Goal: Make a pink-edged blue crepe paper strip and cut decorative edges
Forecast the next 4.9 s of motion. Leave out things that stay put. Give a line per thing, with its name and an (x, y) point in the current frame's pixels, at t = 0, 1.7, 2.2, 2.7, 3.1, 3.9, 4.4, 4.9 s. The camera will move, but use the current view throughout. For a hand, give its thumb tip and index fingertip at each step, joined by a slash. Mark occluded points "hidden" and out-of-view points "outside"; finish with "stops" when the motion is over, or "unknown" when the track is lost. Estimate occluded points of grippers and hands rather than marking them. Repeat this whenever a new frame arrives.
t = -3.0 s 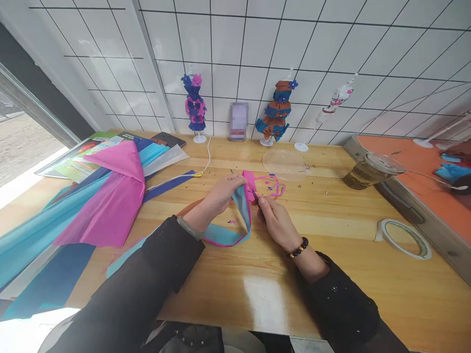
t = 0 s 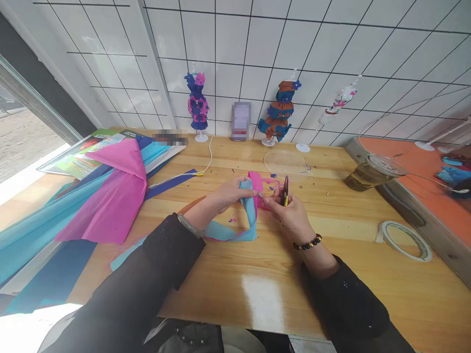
pink-edged blue crepe paper strip: (222, 232) (228, 233) (227, 235) (227, 242) (228, 253) stops
black and yellow thread snips: (285, 192) hidden (284, 201) (282, 207) (285, 201) (289, 197) (290, 197) (291, 203)
pink crepe paper offcut: (257, 186) hidden (267, 186) (270, 191) (272, 196) (275, 195) (277, 194) (272, 195)
left hand: (261, 194)/(257, 188) (262, 191)/(259, 196) (261, 192)/(259, 199) (264, 198)/(263, 202) (268, 208)/(260, 212) (270, 215)/(259, 216) (269, 212)/(264, 212) (266, 207)/(261, 210)

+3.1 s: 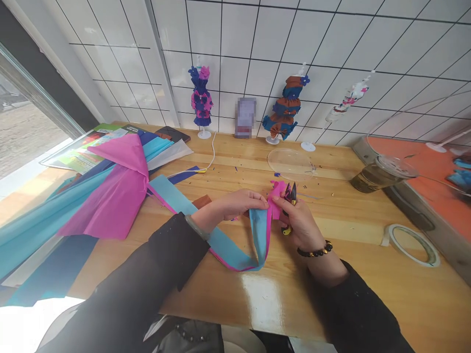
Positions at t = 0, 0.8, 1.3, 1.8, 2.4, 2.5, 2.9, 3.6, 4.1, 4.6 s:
black and yellow thread snips: (290, 201) (295, 197) (295, 197) (296, 204) (280, 242) (281, 241) (281, 240) (282, 241) (283, 237) (284, 237)
pink crepe paper offcut: (277, 196) (280, 194) (282, 193) (277, 195) (287, 201) stops
left hand: (272, 208)/(263, 212) (274, 215)/(263, 216) (273, 212)/(267, 212) (270, 207)/(265, 210) (270, 208)/(266, 210) (272, 209)/(267, 211) (276, 212)/(272, 213) (275, 206)/(271, 208) (282, 213)/(276, 215) (281, 213)/(276, 215)
right hand: (273, 196)/(280, 201) (272, 198)/(284, 203) (274, 197)/(285, 197) (299, 187)/(286, 198) (280, 219)/(275, 244) (281, 217)/(274, 242) (283, 214)/(268, 232) (286, 215)/(277, 245) (287, 212)/(284, 237) (288, 212)/(286, 236)

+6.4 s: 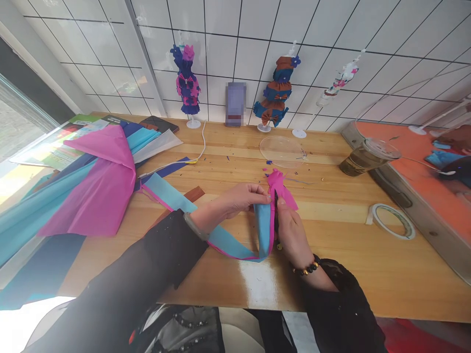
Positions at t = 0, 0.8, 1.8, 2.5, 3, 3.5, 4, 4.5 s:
pink-edged blue crepe paper strip: (228, 245) (219, 256) (199, 270) (199, 268) (196, 264) (207, 257) stops
black and yellow thread snips: (277, 222) (274, 220) (261, 226) (264, 226) (266, 222) (263, 225) (253, 217) (264, 209)
pink crepe paper offcut: (279, 185) (279, 185) (279, 185) (279, 185) (279, 185) (273, 192) (269, 185) (234, 156)
left hand: (274, 202)/(268, 202) (271, 204)/(266, 204) (249, 213)/(244, 214) (251, 213)/(245, 213) (245, 200)/(239, 202) (265, 188)/(265, 188) (260, 185)/(260, 170) (225, 139)/(225, 125)
right hand: (279, 197)/(269, 214) (278, 200)/(272, 232) (258, 212)/(259, 231) (262, 210)/(258, 228) (267, 205)/(259, 218) (264, 211)/(258, 231) (253, 218)/(251, 231) (257, 212)/(256, 209)

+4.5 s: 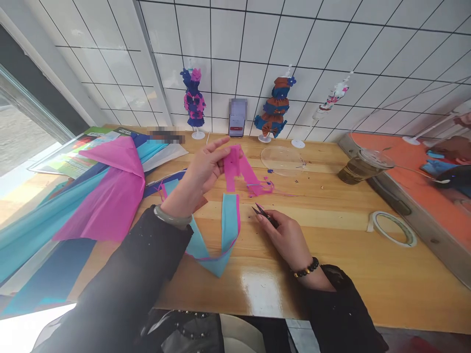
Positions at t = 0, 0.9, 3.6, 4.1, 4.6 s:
pink-edged blue crepe paper strip: (213, 265) (213, 265) (207, 257) (214, 239) (228, 229)
black and yellow thread snips: (266, 216) (277, 223) stops
pink crepe paper offcut: (238, 165) (122, 171) stops
thin pink paper trimmings: (266, 187) (248, 189) hidden hidden hidden
right hand: (260, 218)/(258, 216) (266, 201)/(265, 180) (238, 210)/(245, 186) (261, 198)/(268, 178) (299, 180)/(292, 183)

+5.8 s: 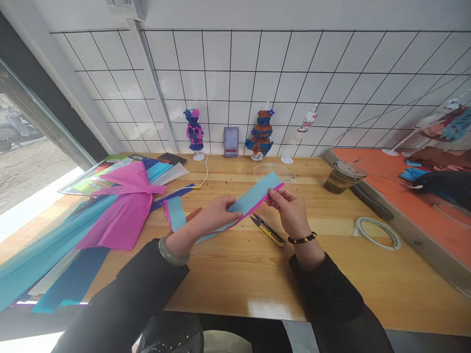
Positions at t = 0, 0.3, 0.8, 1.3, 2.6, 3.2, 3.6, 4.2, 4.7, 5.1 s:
pink-edged blue crepe paper strip: (217, 230) (237, 217) (240, 204) (206, 206) (257, 204) (256, 206) (249, 213) stops
brown crepe paper strip: (193, 215) (193, 215) (193, 215) (193, 215) (193, 215) (193, 215) (193, 215) (193, 215) (157, 217) (113, 212)
left hand: (242, 215)/(237, 217) (242, 224)/(237, 227) (228, 215)/(228, 215) (182, 213)/(192, 196) (185, 245)/(183, 248) (173, 236)/(172, 241) (179, 240)/(179, 243) (167, 247)/(180, 244) (147, 218)/(156, 210) (200, 212)/(198, 191)
right hand: (272, 192)/(270, 195) (298, 185)/(297, 189) (322, 184)/(328, 189) (275, 194)/(280, 196) (315, 194)/(316, 193) (317, 195)/(317, 195) (308, 194)/(326, 188) (198, 237)/(190, 222) (214, 214)/(210, 215) (214, 211)/(213, 221)

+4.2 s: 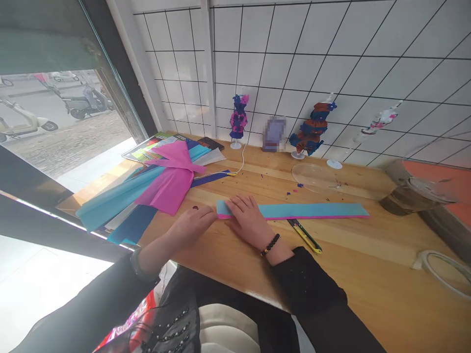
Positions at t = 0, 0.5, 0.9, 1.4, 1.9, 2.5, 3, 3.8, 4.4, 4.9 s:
pink-edged blue crepe paper strip: (287, 211) (292, 211) (293, 211) (294, 208) (295, 210) (304, 209) (301, 207) (297, 207) (297, 205) (273, 203)
brown crepe paper strip: (195, 208) (202, 192) (177, 177) stops
left hand: (205, 220)/(215, 221) (191, 191)/(198, 186) (240, 196)/(239, 176) (252, 200)/(249, 201) (245, 195)/(244, 196) (236, 185)/(235, 185) (236, 184)/(234, 183) (241, 189)/(242, 187) (252, 206)/(250, 211) (225, 186)/(226, 184)
right hand: (232, 219)/(226, 204) (252, 201)/(246, 202) (253, 199)/(248, 208) (257, 195)/(254, 196) (260, 194)/(256, 196) (281, 189)/(275, 193) (279, 189)/(274, 195) (276, 188)/(273, 196) (263, 194)/(276, 196) (293, 189)/(295, 192)

